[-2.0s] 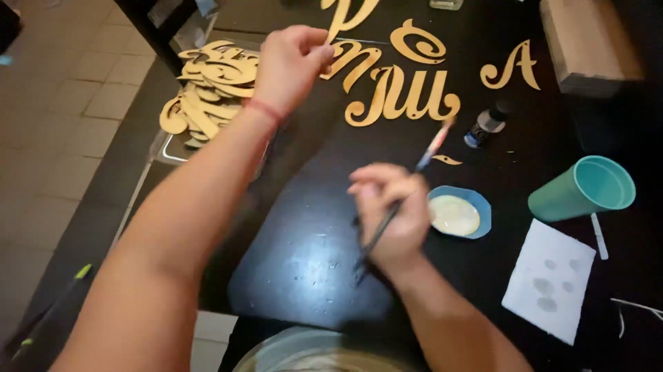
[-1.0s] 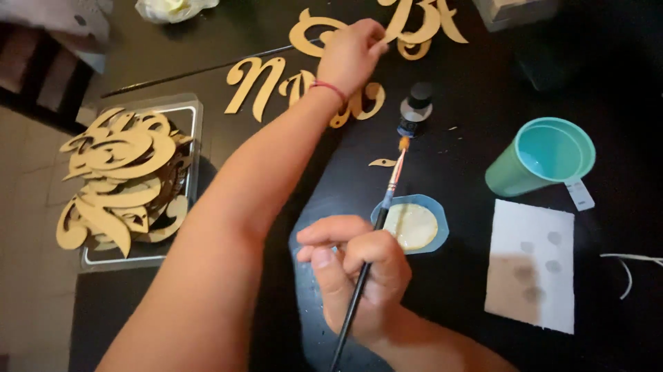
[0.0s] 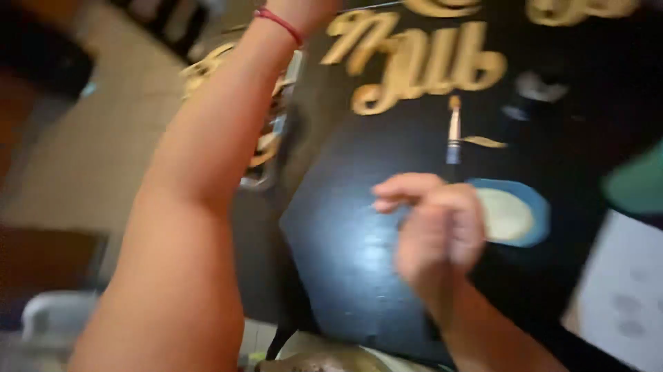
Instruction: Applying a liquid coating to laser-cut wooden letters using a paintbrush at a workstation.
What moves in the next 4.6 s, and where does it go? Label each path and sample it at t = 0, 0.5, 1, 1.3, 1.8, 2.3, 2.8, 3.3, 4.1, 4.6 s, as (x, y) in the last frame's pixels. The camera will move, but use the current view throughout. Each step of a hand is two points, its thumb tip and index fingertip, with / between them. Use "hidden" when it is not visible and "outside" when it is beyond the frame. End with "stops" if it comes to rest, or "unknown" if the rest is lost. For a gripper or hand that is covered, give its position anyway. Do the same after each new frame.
black-handled paintbrush: (452, 196) (381, 208) (388, 206) (386, 207) (393, 200) (436, 173) (445, 184) (389, 203) (376, 203) (371, 207)
wooden script letter E, shaped like a curly 3: (218, 86) (218, 86) (232, 97) (223, 114) (279, 105) (334, 163) (338, 194) (343, 189) (341, 198) (340, 202)
left hand: (330, 3)/(317, 16) (180, 115)/(184, 89) (210, 120)/(217, 122) (205, 130)/(206, 134) (207, 128)/(207, 127) (293, 246)/(278, 198) (281, 254)/(278, 252) (311, 261)/(313, 269) (330, 284)/(330, 287) (306, 255)/(312, 244)
right hand: (435, 210)/(418, 215) (366, 221)/(355, 192) (367, 208)/(358, 196) (363, 210)/(355, 197) (360, 204)/(365, 170) (400, 153)/(400, 146) (396, 154)/(393, 150) (344, 194)/(348, 170) (338, 203)/(331, 188) (334, 206)/(328, 191)

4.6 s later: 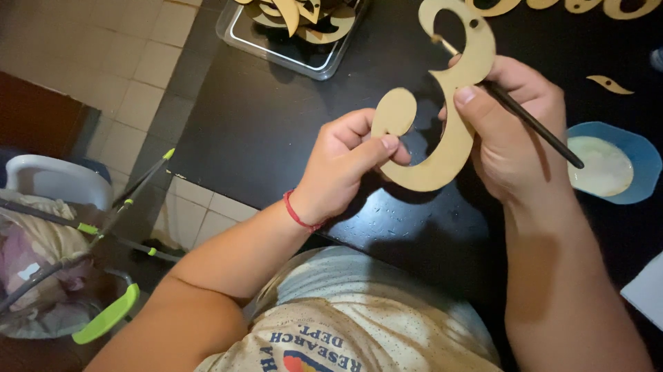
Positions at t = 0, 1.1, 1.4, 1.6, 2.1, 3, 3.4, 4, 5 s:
black-handled paintbrush: (507, 101) (509, 98) (506, 98) (577, 74) (503, 126) (517, 124) (503, 133) (527, 127) (505, 138)
wooden script letter E, shaped like a curly 3: (454, 93) (457, 85) (454, 85) (443, 73) (433, 78) (444, 87) stops
left hand: (397, 142)/(401, 134) (416, 176)/(429, 157) (411, 163)/(428, 162) (410, 149)/(421, 151) (403, 146)/(409, 146) (409, 155)/(413, 161) (409, 156)/(412, 167) (407, 159)/(412, 163) (409, 161)/(409, 171)
right hand: (458, 89)/(451, 71) (468, 79)/(460, 70) (465, 83)/(455, 72) (562, 68)/(559, 16) (431, 110)/(429, 105) (445, 100)/(440, 102) (432, 115)/(430, 113) (452, 103)/(449, 106) (443, 110)/(439, 110)

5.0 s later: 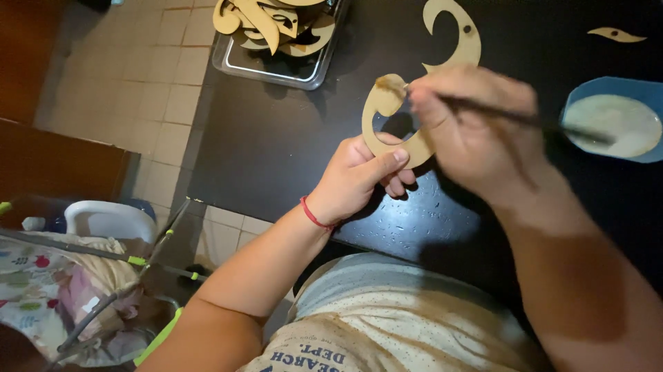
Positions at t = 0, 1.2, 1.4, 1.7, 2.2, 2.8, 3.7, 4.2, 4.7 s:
black-handled paintbrush: (489, 111) (644, 21) (660, 4) (572, 34) (484, 81) (519, 63) outside outside outside
wooden script letter E, shaped like a curly 3: (430, 74) (426, 73) (428, 75) (443, 90) (358, 87) (378, 0) (436, 83) stops
left hand: (403, 152)/(407, 162) (403, 149)/(408, 155) (405, 158)/(409, 161) (407, 179)/(401, 170) (318, 80)/(326, 80) (388, 24)/(406, 19) (432, 91)/(429, 111) stops
right hand: (418, 94)/(417, 95) outside outside (502, 8)/outside (437, 102)/(450, 81) (487, 35)/(484, 39) outside outside outside

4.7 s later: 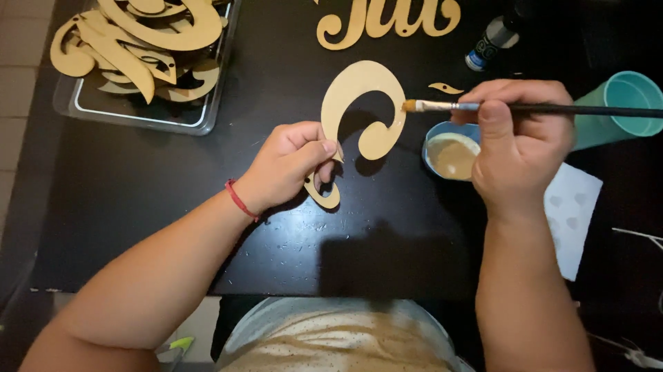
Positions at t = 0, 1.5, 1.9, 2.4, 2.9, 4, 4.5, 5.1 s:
black-handled paintbrush: (534, 109) (457, 175) (486, 155) (505, 159) (501, 148) (502, 163) (543, 154) (542, 144)
wooden script letter E, shaped like a curly 3: (333, 132) (346, 152) (347, 151) (344, 152) (341, 149) (341, 156) (335, 150) (338, 158)
left hand: (334, 145)/(331, 164) (347, 167)/(336, 184) (347, 167)/(338, 184) (344, 166)/(340, 183) (341, 164)/(340, 179) (339, 170)/(330, 186) (332, 166)/(328, 181) (336, 171)/(326, 187)
right hand: (488, 98)/(497, 99) (397, 135)/(397, 139) (426, 119)/(428, 131) (447, 112)/(445, 135) (442, 111)/(442, 119) (433, 135)/(435, 140) (472, 131)/(474, 148) (495, 132)/(512, 141)

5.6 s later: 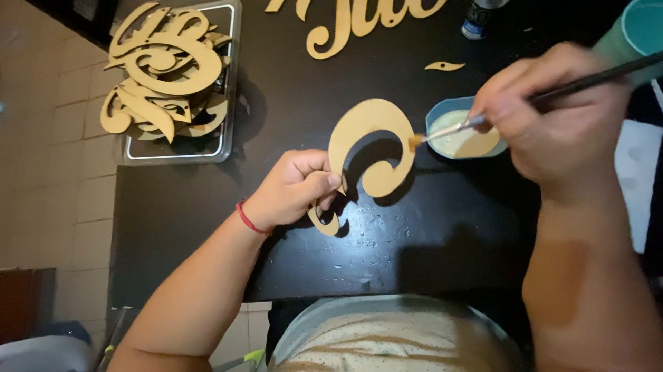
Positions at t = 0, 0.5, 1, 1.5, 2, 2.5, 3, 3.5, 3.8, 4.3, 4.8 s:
black-handled paintbrush: (536, 100) (537, 87) (519, 93) (453, 178) (452, 169) (460, 170) (460, 166) (449, 187) (464, 155) (511, 119) (521, 123)
wooden script letter E, shaped like a curly 3: (338, 163) (342, 173) (347, 177) (343, 166) (345, 167) (343, 166) (343, 167) (339, 159) (345, 166) (337, 158) (328, 151)
left hand: (338, 179)/(330, 195) (342, 188)/(331, 202) (347, 193)/(333, 207) (345, 178)/(337, 196) (342, 182)/(342, 192) (339, 196)/(346, 190) (341, 195)/(344, 191) (339, 187)/(339, 186) (343, 193)/(348, 190) (338, 186)/(345, 183) (329, 179)/(338, 175)
right hand: (482, 91)/(506, 98) (480, 85)/(501, 90) (454, 86)/(471, 96) (389, 147)/(393, 158) (380, 143)/(384, 163) (377, 154)/(384, 171) (377, 162)/(381, 178) (372, 162)/(378, 179) (394, 124)/(395, 141) (451, 92)/(459, 102) (463, 106)/(477, 128)

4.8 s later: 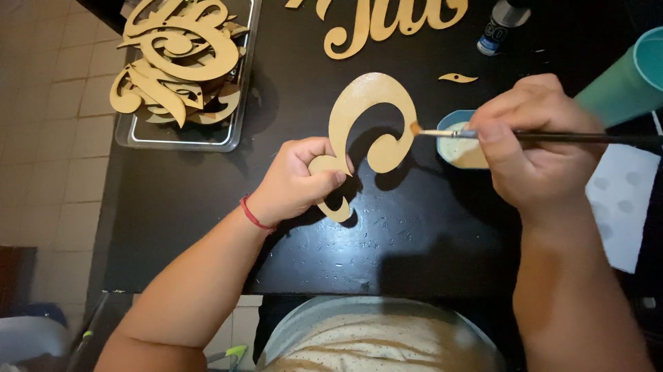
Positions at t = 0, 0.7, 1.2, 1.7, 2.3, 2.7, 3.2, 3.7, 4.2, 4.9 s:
black-handled paintbrush: (537, 135) (530, 144) (514, 159) (485, 142) (449, 170) (453, 160) (453, 170) (541, 120) (401, 168) (415, 156)
wooden script letter E, shaped like a curly 3: (340, 148) (337, 142) (337, 143) (360, 145) (370, 164) (370, 164) (371, 168) (369, 194) (351, 203) (377, 171)
left hand: (338, 176)/(347, 172) (337, 173)/(342, 172) (338, 172)/(344, 168) (358, 183)/(367, 173) (351, 182)/(348, 185) (350, 181)/(346, 183) (352, 183)/(348, 184) (344, 180)/(358, 171) (340, 176)/(331, 168) (355, 173)/(364, 151)
right hand: (482, 114)/(493, 137) (467, 126)/(463, 146) (447, 141)/(444, 158) (446, 139)/(456, 137) (383, 163)/(395, 176) (386, 172)/(397, 184) (384, 175)/(395, 187) (507, 100)/(491, 89) (374, 205)/(369, 177) (384, 175)/(401, 183)

